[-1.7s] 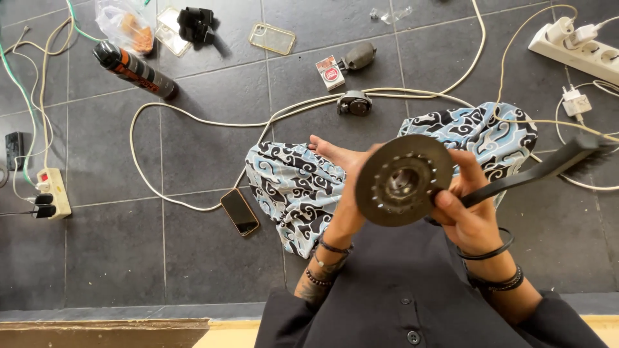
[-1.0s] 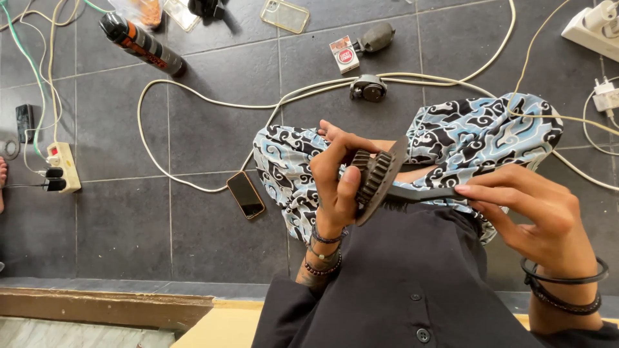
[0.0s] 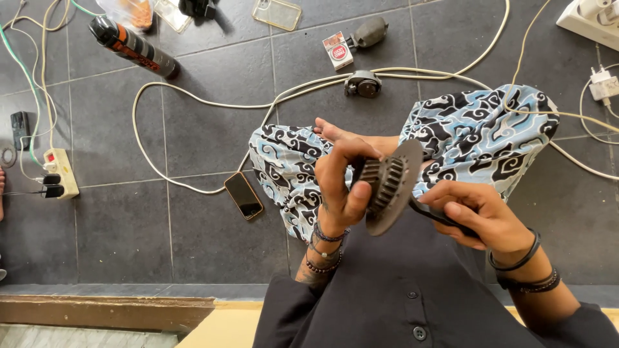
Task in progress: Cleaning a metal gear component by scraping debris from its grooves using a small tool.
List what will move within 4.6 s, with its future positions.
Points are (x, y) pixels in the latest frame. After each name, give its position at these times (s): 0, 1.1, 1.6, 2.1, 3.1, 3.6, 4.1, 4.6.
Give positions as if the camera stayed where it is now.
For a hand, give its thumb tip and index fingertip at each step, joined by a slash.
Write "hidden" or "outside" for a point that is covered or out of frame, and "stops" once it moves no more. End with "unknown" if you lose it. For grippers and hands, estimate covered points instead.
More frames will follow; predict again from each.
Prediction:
metal gear with perforated disc: (390, 186) (392, 177) (387, 181) (380, 186) (378, 180) (372, 175) (365, 170) (376, 173)
black cleaning brush: (426, 214) (437, 192) (429, 195) (423, 199) (419, 199) (422, 198) (429, 189) (421, 201)
left hand: (364, 181)/(374, 157) (359, 160)/(394, 146) (382, 168)/(391, 151) (399, 175)/(392, 167) (408, 182)/(387, 162) (374, 158)/(377, 158) (372, 156)/(371, 156) (350, 159)/(383, 156)
right hand: (447, 205)/(422, 202) (450, 205)/(449, 189) (446, 207)/(446, 190) (441, 196)/(437, 191) (431, 206)/(436, 192) (434, 207)/(437, 195) (444, 199)/(447, 189) (427, 210)/(431, 195)

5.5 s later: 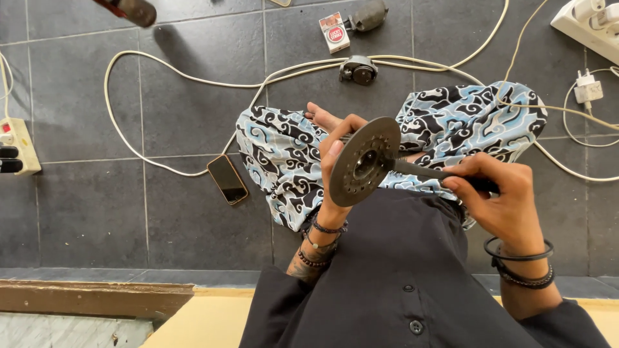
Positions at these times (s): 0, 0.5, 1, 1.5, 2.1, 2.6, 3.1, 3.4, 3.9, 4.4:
metal gear with perforated disc: (365, 161) (366, 162) (374, 165) (379, 167) (381, 167) (384, 169) (388, 171) (389, 170) (388, 167) (376, 163)
black cleaning brush: (437, 175) (435, 176) (419, 178) (442, 168) (432, 177) (420, 183) (442, 170) (446, 166) (412, 197) (418, 196)
left hand: (340, 144)/(371, 143) (340, 144)/(371, 145) (349, 147)/(383, 145) (352, 149)/(392, 146) (355, 151)/(393, 145) (360, 151)/(392, 153) (365, 151)/(397, 156) (368, 148)/(397, 157) (371, 145)/(394, 156) (359, 143)/(387, 146)
right hand: (443, 185)/(450, 174) (440, 185)/(446, 176) (422, 188)/(433, 178) (441, 177)/(454, 170) (434, 184)/(446, 174) (420, 192)/(432, 182) (444, 175)/(454, 167) (446, 173)/(459, 162) (414, 205)/(422, 193) (427, 205)/(432, 191)

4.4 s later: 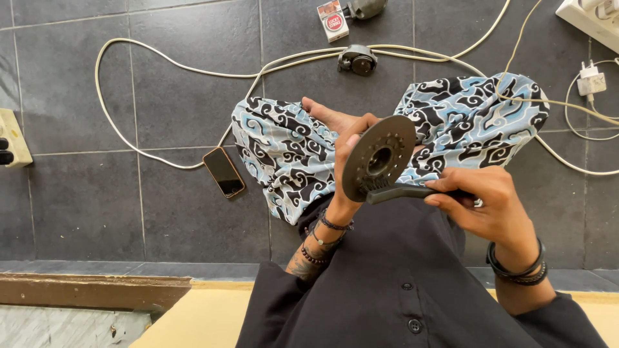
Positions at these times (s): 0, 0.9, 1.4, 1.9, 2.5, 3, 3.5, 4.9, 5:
metal gear with perforated disc: (378, 159) (366, 153) (366, 156) (374, 163) (390, 169) (391, 164) (387, 164) (394, 159) (393, 160)
black cleaning brush: (420, 192) (420, 194) (433, 185) (455, 173) (464, 151) (428, 175) (430, 172) (414, 167) (431, 145)
left hand: (361, 137)/(390, 141) (368, 136)/(372, 140) (370, 136)/(372, 128) (390, 153)/(392, 146) (396, 155)/(399, 162) (372, 144)/(400, 150) (369, 145)/(395, 149) (420, 170)/(415, 145) (389, 126)/(405, 149)
right hand: (428, 201)/(434, 187) (431, 203)/(434, 190) (447, 194)/(451, 179) (461, 182)/(468, 168) (463, 157)/(477, 151) (424, 182)/(438, 173) (432, 177)/(445, 170) (385, 172)/(430, 153) (411, 155)/(453, 136)

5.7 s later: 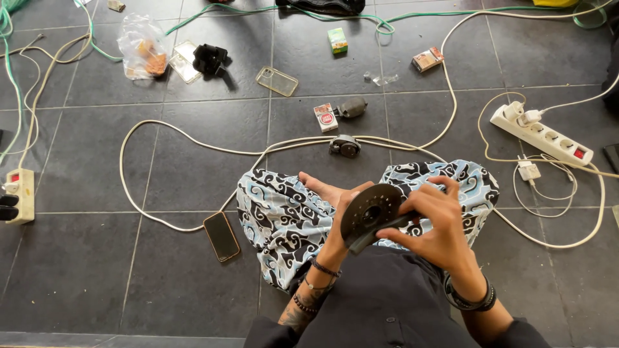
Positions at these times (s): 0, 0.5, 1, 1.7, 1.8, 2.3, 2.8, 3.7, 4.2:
metal gear with perforated disc: (371, 214) (375, 216) (376, 218) (377, 221) (379, 221) (378, 218) (379, 224) (380, 220) (377, 227)
black cleaning brush: (391, 223) (403, 206) (413, 201) (410, 204) (418, 202) (393, 226) (419, 206) (393, 229) (423, 205)
left hand: (390, 223)/(379, 203) (365, 192)/(381, 217) (389, 207)/(381, 219) (393, 214)/(383, 213) (378, 201)/(385, 212) (377, 197)/(386, 210) (391, 200)/(392, 213) (371, 200)/(385, 205) (371, 201)/(389, 209)
right hand: (371, 232)/(400, 217) (383, 214)/(410, 201) (397, 207)/(424, 199) (394, 211)/(421, 200) (402, 209)/(429, 200) (374, 232)/(405, 219) (407, 212)/(436, 202) (375, 236)/(403, 222) (406, 211)/(428, 203)

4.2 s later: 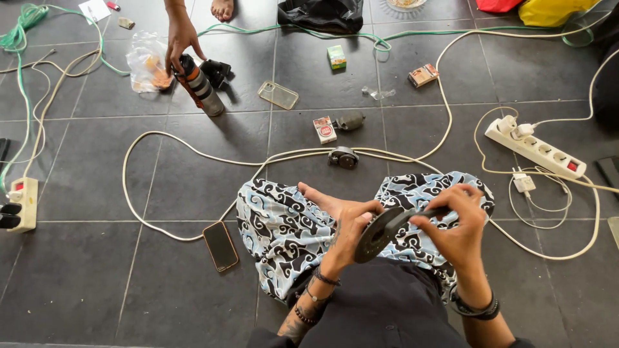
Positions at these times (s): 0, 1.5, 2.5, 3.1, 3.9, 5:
metal gear with perforated disc: (378, 234) (364, 218) (357, 217) (363, 219) (376, 219) (360, 213)
black cleaning brush: (423, 214) (402, 226) (407, 210) (387, 236) (404, 216) (380, 239)
left hand: (373, 209)/(389, 218) (352, 198)/(374, 214) (360, 203)/(368, 207) (375, 202)/(370, 213) (362, 209)/(367, 203) (352, 197)/(369, 203)
right hand: (406, 219)/(427, 212) (384, 234)/(406, 222) (392, 214)/(412, 209) (368, 246)/(391, 232) (397, 215)/(410, 224) (375, 241)/(383, 253)

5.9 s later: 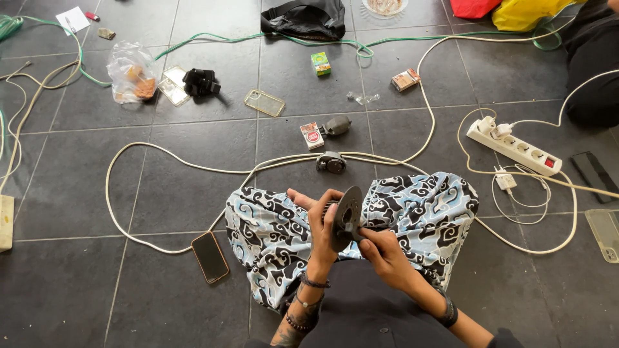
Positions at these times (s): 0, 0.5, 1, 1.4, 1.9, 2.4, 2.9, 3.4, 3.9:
black cleaning brush: (366, 241) (368, 239) (367, 247) (368, 247) (382, 231) (376, 238) (380, 232) (372, 236) (369, 245)
left hand: (334, 207)/(349, 204) (338, 207)/(350, 207) (334, 206)/(352, 208) (335, 205)/(350, 207) (332, 209)/(352, 211) (337, 210)/(356, 211) (331, 213)/(353, 218) (329, 213)/(350, 215) (338, 216)/(357, 212)
right hand: (361, 241)/(361, 252) (362, 241)/(367, 252) (364, 250)/(352, 243) (365, 250)/(353, 245) (380, 231)/(384, 247) (372, 240)/(381, 251) (376, 229)/(383, 246) (366, 240)/(363, 246) (364, 247)/(368, 254)

